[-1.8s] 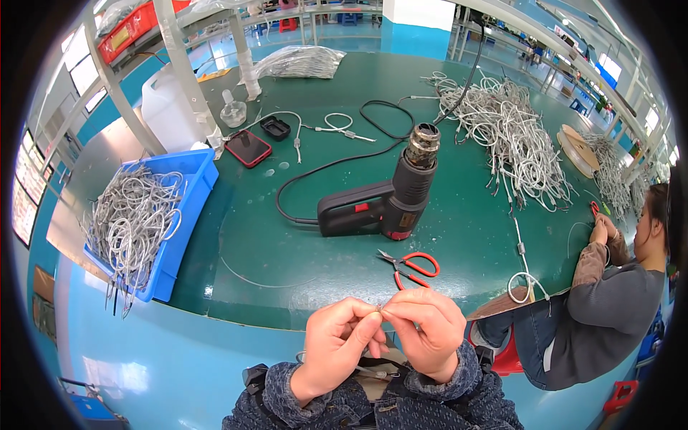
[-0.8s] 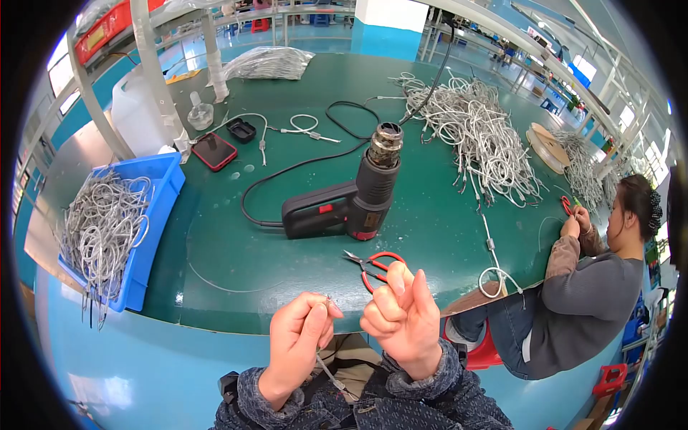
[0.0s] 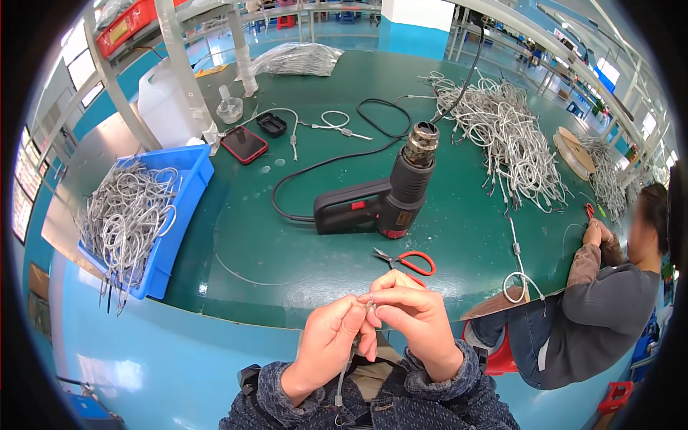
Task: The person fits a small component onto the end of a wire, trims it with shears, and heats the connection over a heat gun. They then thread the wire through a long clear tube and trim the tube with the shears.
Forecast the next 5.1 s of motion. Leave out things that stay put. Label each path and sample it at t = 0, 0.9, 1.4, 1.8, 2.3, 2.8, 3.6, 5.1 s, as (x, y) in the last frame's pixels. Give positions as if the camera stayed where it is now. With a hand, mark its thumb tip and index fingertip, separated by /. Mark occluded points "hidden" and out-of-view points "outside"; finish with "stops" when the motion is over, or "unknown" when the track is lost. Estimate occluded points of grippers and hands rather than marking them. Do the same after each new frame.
grey cable with inline connector: (346, 365) (341, 338) (342, 342) (344, 363) (342, 363) (339, 368) (342, 344) (348, 344)
left hand: (361, 307)/(375, 325) (359, 312)/(353, 313) (363, 316)/(355, 317) (357, 302)/(357, 312) (360, 304)/(360, 311) (345, 294)/(350, 305) (365, 316)/(357, 317) (369, 321)/(360, 323)
right hand: (376, 311)/(365, 302) (384, 309)/(383, 296) (379, 313)/(384, 306) (386, 306)/(392, 302) (384, 304)/(389, 302) (386, 303)/(387, 296) (379, 311)/(379, 298) (380, 320)/(381, 313)

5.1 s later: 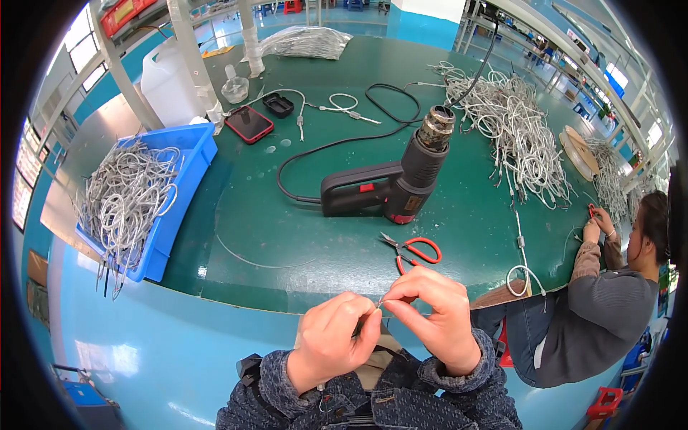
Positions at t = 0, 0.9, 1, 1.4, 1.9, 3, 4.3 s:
grey cable with inline connector: (355, 331) (322, 300) (319, 327) (343, 255) (350, 280) (355, 138) hidden
left hand: (377, 307)/(369, 309) (346, 280)/(356, 267) (346, 271)/(356, 253) (367, 226)/(377, 203) (367, 223)/(375, 189) (375, 128)/(384, 117) unknown
right hand: (388, 306)/(390, 299) (428, 277)/(423, 267) (434, 273)/(429, 265) (431, 253)/(425, 244) (426, 253)/(419, 246) (428, 263)/(429, 258) (430, 261)/(430, 258)

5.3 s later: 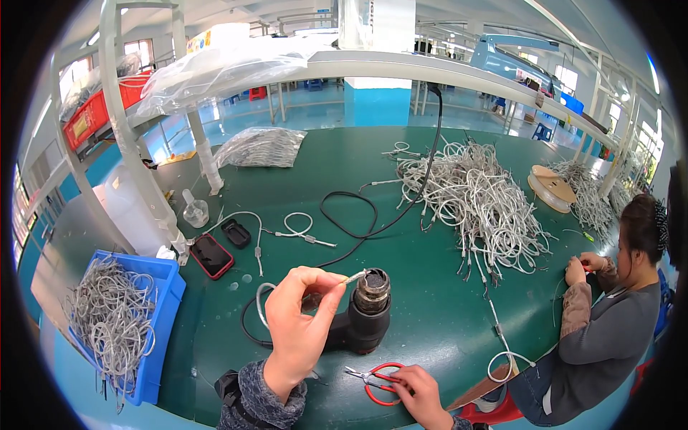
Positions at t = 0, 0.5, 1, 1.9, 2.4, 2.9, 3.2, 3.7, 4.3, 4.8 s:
red-handled shears: (376, 379) (380, 378) (400, 379) (412, 396) (410, 393) (413, 389) (415, 386) (398, 393) (387, 399) (385, 399)
grey cable with inline connector: (268, 287) (293, 365) (304, 380) (319, 393) (319, 390) (320, 389) (320, 380) (306, 325) (266, 289) (271, 289)
left hand: (337, 288)/(330, 282) (324, 336)/(334, 321) (340, 360)/(350, 342) (354, 372)/(369, 359) (354, 369)/(371, 357) (358, 368)/(374, 356) (353, 358)/(365, 333) (326, 304)/(338, 286) (343, 282)/(345, 273) (349, 286)/(351, 279)
right hand: (396, 382)/(394, 374) (397, 383)/(385, 366) (393, 386)/(388, 361) (393, 397)/(391, 366) (392, 393)/(391, 364) (399, 391)/(395, 363) (401, 386)/(397, 360) (390, 395)/(393, 376) (381, 396)/(382, 380) (378, 398)/(381, 381)

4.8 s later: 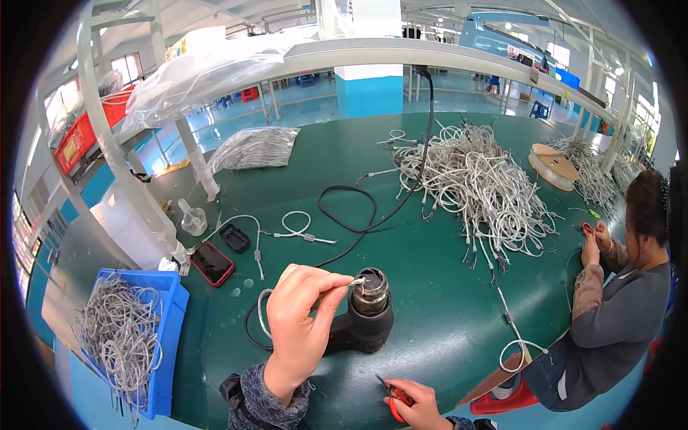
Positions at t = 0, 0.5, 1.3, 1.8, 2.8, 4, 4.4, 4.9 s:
red-handled shears: (394, 398) (393, 398) (392, 398) (393, 398) (398, 382) (405, 379) (404, 368) (404, 368)
grey cable with inline connector: (263, 297) (261, 298) (257, 299) (253, 300) outside outside outside outside
right hand: (388, 396)/(389, 380) (387, 397)/(388, 381) (387, 398)/(387, 381) (388, 398)/(387, 382) (397, 387)/(391, 373) (406, 392)/(393, 379) (385, 423)/(378, 417) (372, 429)/(367, 427)

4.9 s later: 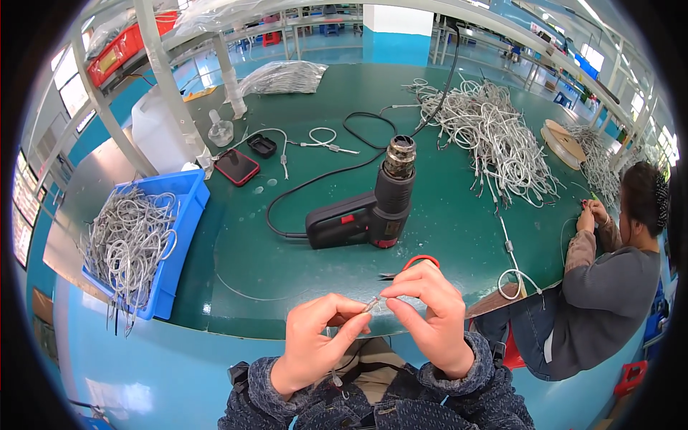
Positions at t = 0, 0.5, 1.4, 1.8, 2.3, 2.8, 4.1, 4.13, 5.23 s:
grey cable with inline connector: (344, 328) (346, 327) (245, 316) (126, 243) hidden hidden hidden hidden hidden
grey cable with inline connector: (515, 269) (515, 269) (515, 269) (515, 269) (515, 269) (510, 270) (385, 350) (385, 351) (380, 360)
left hand: (365, 318)/(362, 311) (365, 321)/(364, 316) (259, 306)/(266, 298) (111, 238)/(115, 232) (135, 238)/(131, 222) (278, 306)/(279, 290) (376, 307)/(372, 290) (375, 307)/(370, 289) (375, 313)/(377, 289)
right hand: (390, 303)/(387, 292) (395, 304)/(372, 302) (406, 297)/(398, 278) (414, 299)/(407, 281) (485, 259)/(485, 242) (501, 239)/(506, 237) (372, 326)/(375, 322) (371, 325)/(375, 322) (377, 324)/(369, 323)

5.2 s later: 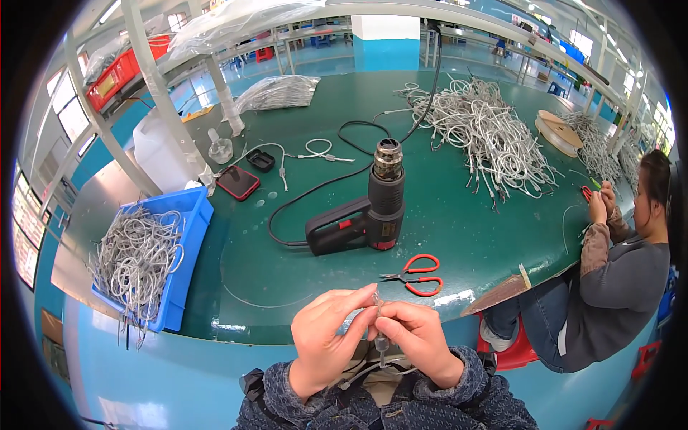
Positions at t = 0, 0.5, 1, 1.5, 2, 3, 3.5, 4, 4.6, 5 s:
grey cable with inline connector: (382, 357) (389, 357) (393, 357) (396, 360) (393, 375) (382, 372) (377, 366) (383, 371) (376, 381) (371, 351)
left hand: (374, 310)/(373, 287) (372, 311)/(366, 300) (371, 315)/(363, 303) (371, 319)/(362, 310) (379, 332)/(364, 327) (361, 334)/(356, 319) (359, 331)/(355, 321) (362, 342)/(354, 333) (372, 342)/(363, 337) (367, 348)/(360, 338)
right hand: (377, 322)/(369, 322) (378, 321)/(368, 315) (377, 324)/(368, 312) (379, 326)/(371, 320) (377, 335)/(366, 340) (364, 338)/(368, 337) (364, 336)/(372, 333) (366, 346)/(376, 339) (369, 348)/(375, 344) (369, 347)/(379, 340)

